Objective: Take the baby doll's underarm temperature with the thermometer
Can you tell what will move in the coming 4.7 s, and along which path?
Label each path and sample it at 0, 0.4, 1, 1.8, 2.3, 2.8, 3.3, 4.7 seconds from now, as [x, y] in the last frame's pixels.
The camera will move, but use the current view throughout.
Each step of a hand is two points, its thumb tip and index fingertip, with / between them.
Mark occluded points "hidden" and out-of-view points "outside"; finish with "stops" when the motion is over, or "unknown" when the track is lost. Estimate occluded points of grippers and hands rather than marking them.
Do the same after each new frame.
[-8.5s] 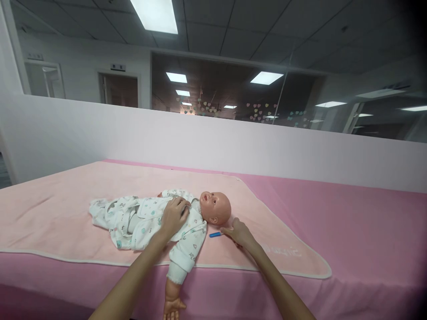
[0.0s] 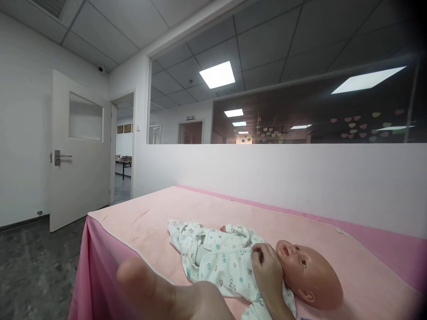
right hand: [258, 252]/[254, 252] [258, 254]/[254, 253] [262, 264]/[254, 260] [262, 256]/[257, 244] [260, 254]/[254, 244] [261, 253]/[254, 244] [266, 258]/[257, 245] [238, 255]/[237, 257]

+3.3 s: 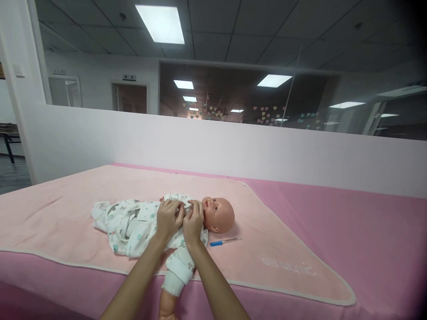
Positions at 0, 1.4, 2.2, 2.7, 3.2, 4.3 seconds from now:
left hand: [183, 207]/[185, 208] [170, 209]/[172, 213] [170, 208]/[171, 214] [172, 210]/[175, 212] [153, 218]/[153, 221] [153, 215]/[154, 218]
right hand: [193, 210]/[187, 202] [170, 214]/[170, 216] [169, 213]/[168, 214] [173, 212]/[171, 214] [175, 216]/[170, 217] [157, 218]/[155, 220]

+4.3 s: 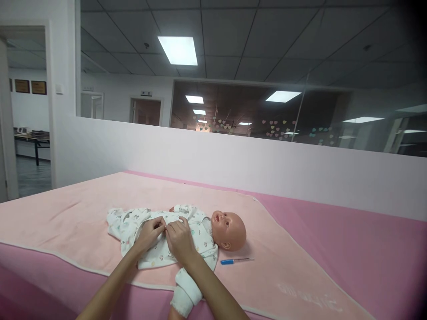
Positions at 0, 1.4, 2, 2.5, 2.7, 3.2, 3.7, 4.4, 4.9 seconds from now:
thermometer (clear pen-like stick with blue cap): [236, 261] [236, 261] [236, 261] [236, 261] [236, 261] [236, 261] [233, 261] [232, 237] [202, 210]
left hand: [164, 225]/[164, 229] [165, 227]/[167, 227] [167, 225]/[168, 228] [167, 225]/[168, 230] [167, 224]/[168, 229] [203, 215]/[204, 214] [205, 223]/[207, 219] [202, 221]/[203, 215] [194, 207]/[193, 201]
right hand: [168, 229]/[165, 231] [166, 229]/[165, 229] [166, 229]/[168, 229] [168, 228]/[169, 225] [170, 227]/[167, 223] [252, 259]/[243, 255] [244, 260]/[239, 253] [240, 239]/[238, 239] [201, 205]/[204, 208]

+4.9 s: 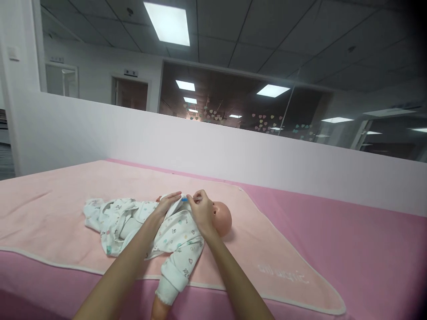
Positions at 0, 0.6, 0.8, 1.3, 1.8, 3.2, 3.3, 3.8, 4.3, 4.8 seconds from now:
left hand: [182, 196]/[181, 191] [179, 194]/[179, 193] [179, 195]/[179, 193] [177, 196]/[179, 194] [174, 196]/[179, 193] [173, 193]/[179, 190] [172, 194]/[180, 189] [178, 199]/[177, 199] stops
right hand: [189, 194]/[192, 198] [180, 200]/[177, 203] [181, 200]/[179, 205] [182, 203]/[181, 206] [182, 203]/[181, 205] [179, 205]/[176, 205] [178, 204]/[175, 206] [185, 206]/[180, 201] [185, 199]/[183, 195] [180, 200]/[181, 204]

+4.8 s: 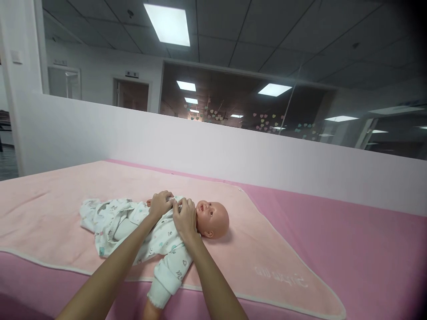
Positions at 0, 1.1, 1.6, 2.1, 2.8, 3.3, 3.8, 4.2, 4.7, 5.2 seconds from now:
right hand: [176, 201]/[177, 205] [218, 199]/[214, 202] [225, 206]/[220, 204] [242, 203]/[240, 199] [218, 204]/[216, 199] [235, 203]/[240, 196] [222, 202]/[214, 202] [224, 202]/[210, 205] [242, 209]/[237, 208] [225, 202]/[221, 200]

